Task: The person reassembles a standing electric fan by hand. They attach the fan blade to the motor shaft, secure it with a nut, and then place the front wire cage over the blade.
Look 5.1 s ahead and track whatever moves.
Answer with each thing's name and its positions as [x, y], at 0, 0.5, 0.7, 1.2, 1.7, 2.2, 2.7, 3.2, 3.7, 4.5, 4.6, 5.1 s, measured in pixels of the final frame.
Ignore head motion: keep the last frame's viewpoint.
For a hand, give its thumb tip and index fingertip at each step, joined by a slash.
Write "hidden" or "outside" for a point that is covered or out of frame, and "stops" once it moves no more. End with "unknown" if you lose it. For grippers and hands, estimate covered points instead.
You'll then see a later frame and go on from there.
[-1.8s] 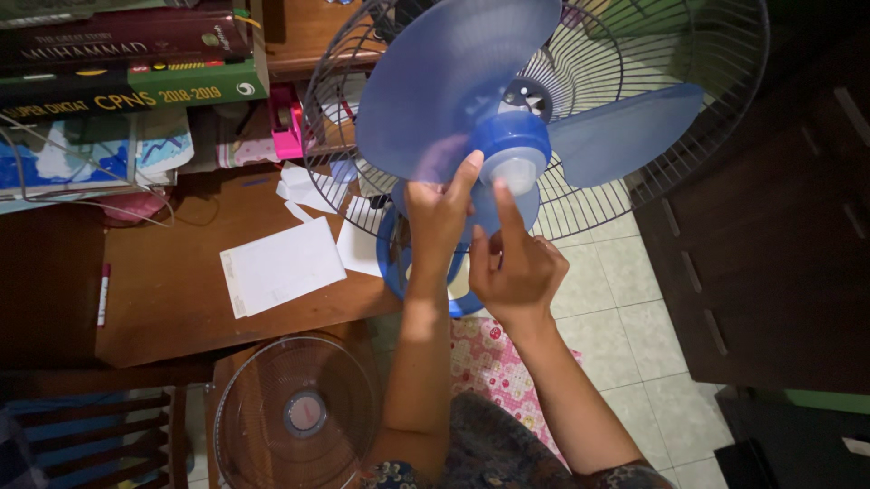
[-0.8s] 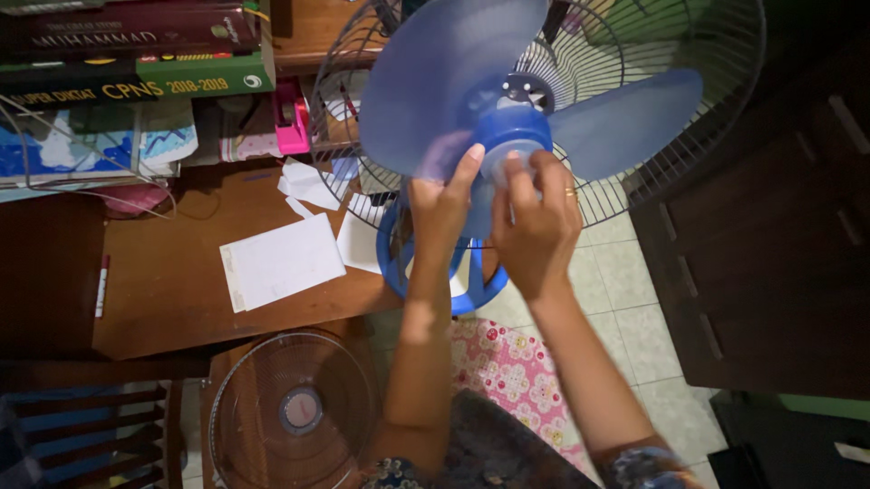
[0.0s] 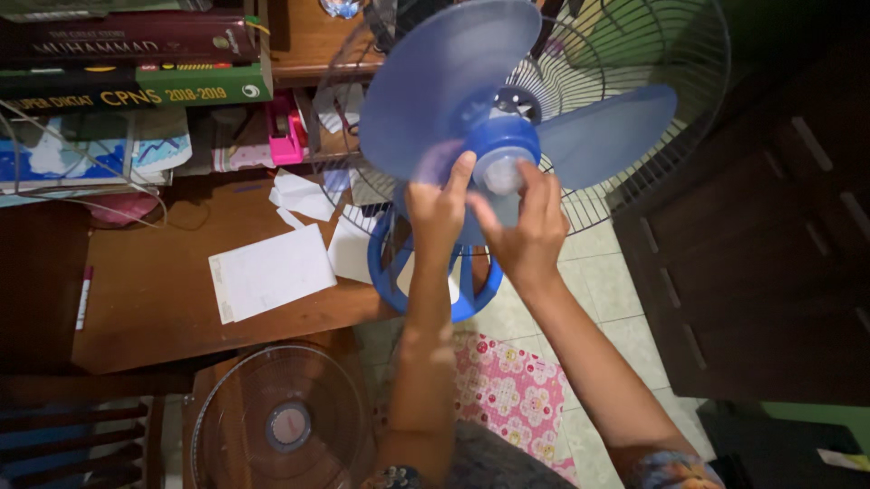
white plastic blade nut: [503, 174] [502, 175] [505, 176] [493, 175] [481, 199] [471, 205] [463, 196] [455, 196] [488, 195] [490, 186] stops
blue three-blade fan propeller: [503, 136] [502, 138] [504, 139] [490, 140] [481, 163] [476, 169] [472, 163] [462, 163] [488, 163] [493, 153] [495, 152] [488, 148]
left hand: [468, 152]/[462, 144] [468, 154]/[466, 148] [469, 156]/[464, 151] [469, 174]/[455, 146] [457, 194]/[447, 170] [447, 198]/[434, 168] [433, 201]/[425, 190] [428, 189]/[423, 177] [454, 192]/[444, 162] [453, 166]/[460, 157] [455, 167]/[463, 162] [450, 155]/[454, 145]
right hand: [473, 189]/[520, 162] [495, 192]/[502, 169] [502, 191]/[506, 171] [524, 196]/[518, 181] [503, 195]/[495, 175] [487, 213]/[502, 182] [492, 212]/[511, 189] [490, 203]/[502, 191] [473, 214]/[507, 185] [474, 193]/[505, 176] stops

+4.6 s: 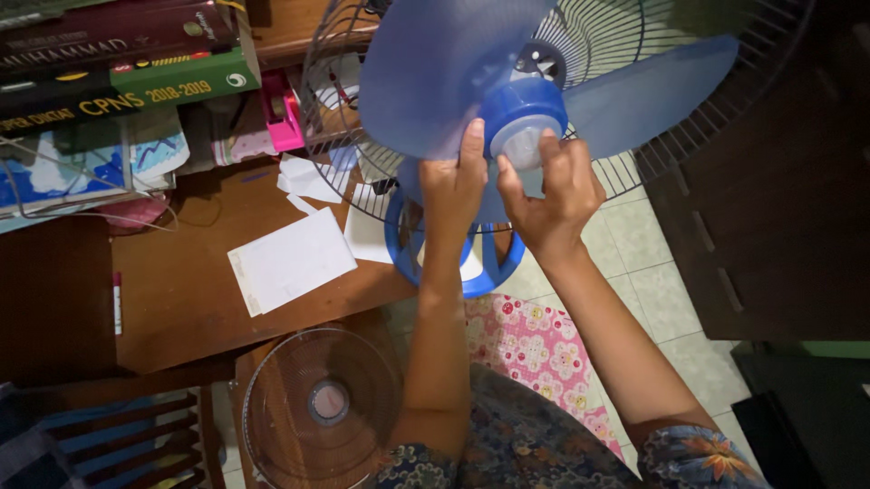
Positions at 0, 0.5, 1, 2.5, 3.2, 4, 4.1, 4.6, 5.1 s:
white plastic blade nut: [525, 145] [522, 141] [515, 140] [522, 142] [549, 129] hidden hidden hidden [613, 123]
blue three-blade fan propeller: [523, 105] [521, 101] [514, 100] [521, 105] [516, 89] [502, 83] [505, 76] [517, 70] [529, 60]
left hand: [478, 127]/[485, 119] [478, 113]/[479, 100] [473, 107]/[474, 96] [510, 153]/[492, 100] [489, 139]/[496, 150] [512, 111]/[465, 78] [530, 113]/[485, 74] [543, 102]/[498, 61] [534, 120]/[491, 65]
right hand: [506, 156]/[544, 133] [502, 158]/[544, 132] [508, 158]/[529, 119] [537, 167]/[521, 116] [553, 147]/[543, 111] [565, 146]/[556, 111] [563, 145]/[555, 112] [570, 144]/[555, 115] [613, 128]/[579, 99]

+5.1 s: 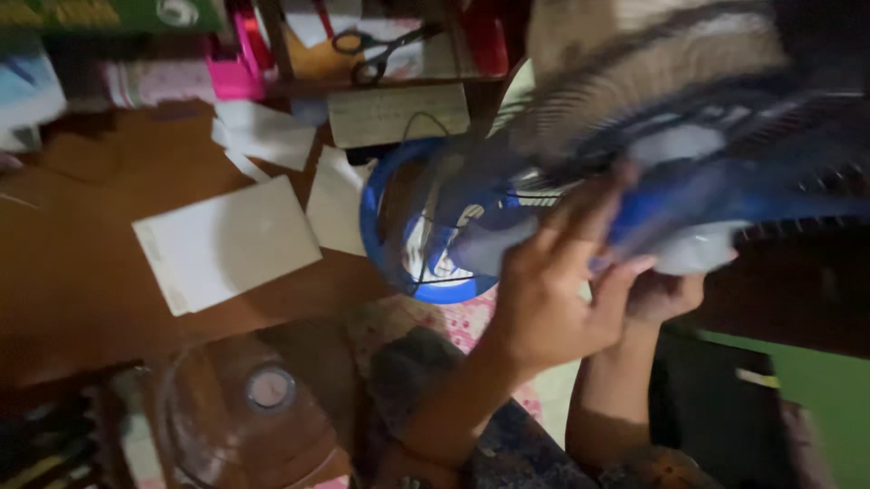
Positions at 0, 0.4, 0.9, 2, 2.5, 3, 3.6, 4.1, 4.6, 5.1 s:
white plastic blade nut: [693, 250] [649, 228] hidden hidden hidden hidden hidden hidden hidden hidden
blue three-blade fan propeller: [687, 201] [698, 189] [477, 370] [477, 370] [477, 370] [477, 370] [477, 370] [477, 370] hidden hidden
round front wire cage: [258, 405] [258, 405] [258, 405] [232, 424] outside outside [509, 486] outside [265, 484] [270, 483]
left hand: [644, 263]/[614, 180] [644, 246]/[644, 248] [388, 397]/[370, 381] [321, 464]/[310, 459] outside outside [521, 476]/[480, 441] outside outside outside
right hand: [693, 257]/[649, 200] [698, 228]/[664, 181] [521, 427]/[528, 393] [320, 381]/[312, 359] [243, 446]/[268, 428] [397, 459]/[411, 448] [591, 418]/[606, 421] [295, 427]/[314, 414] [263, 399]/[283, 386] [245, 386]/[270, 379]

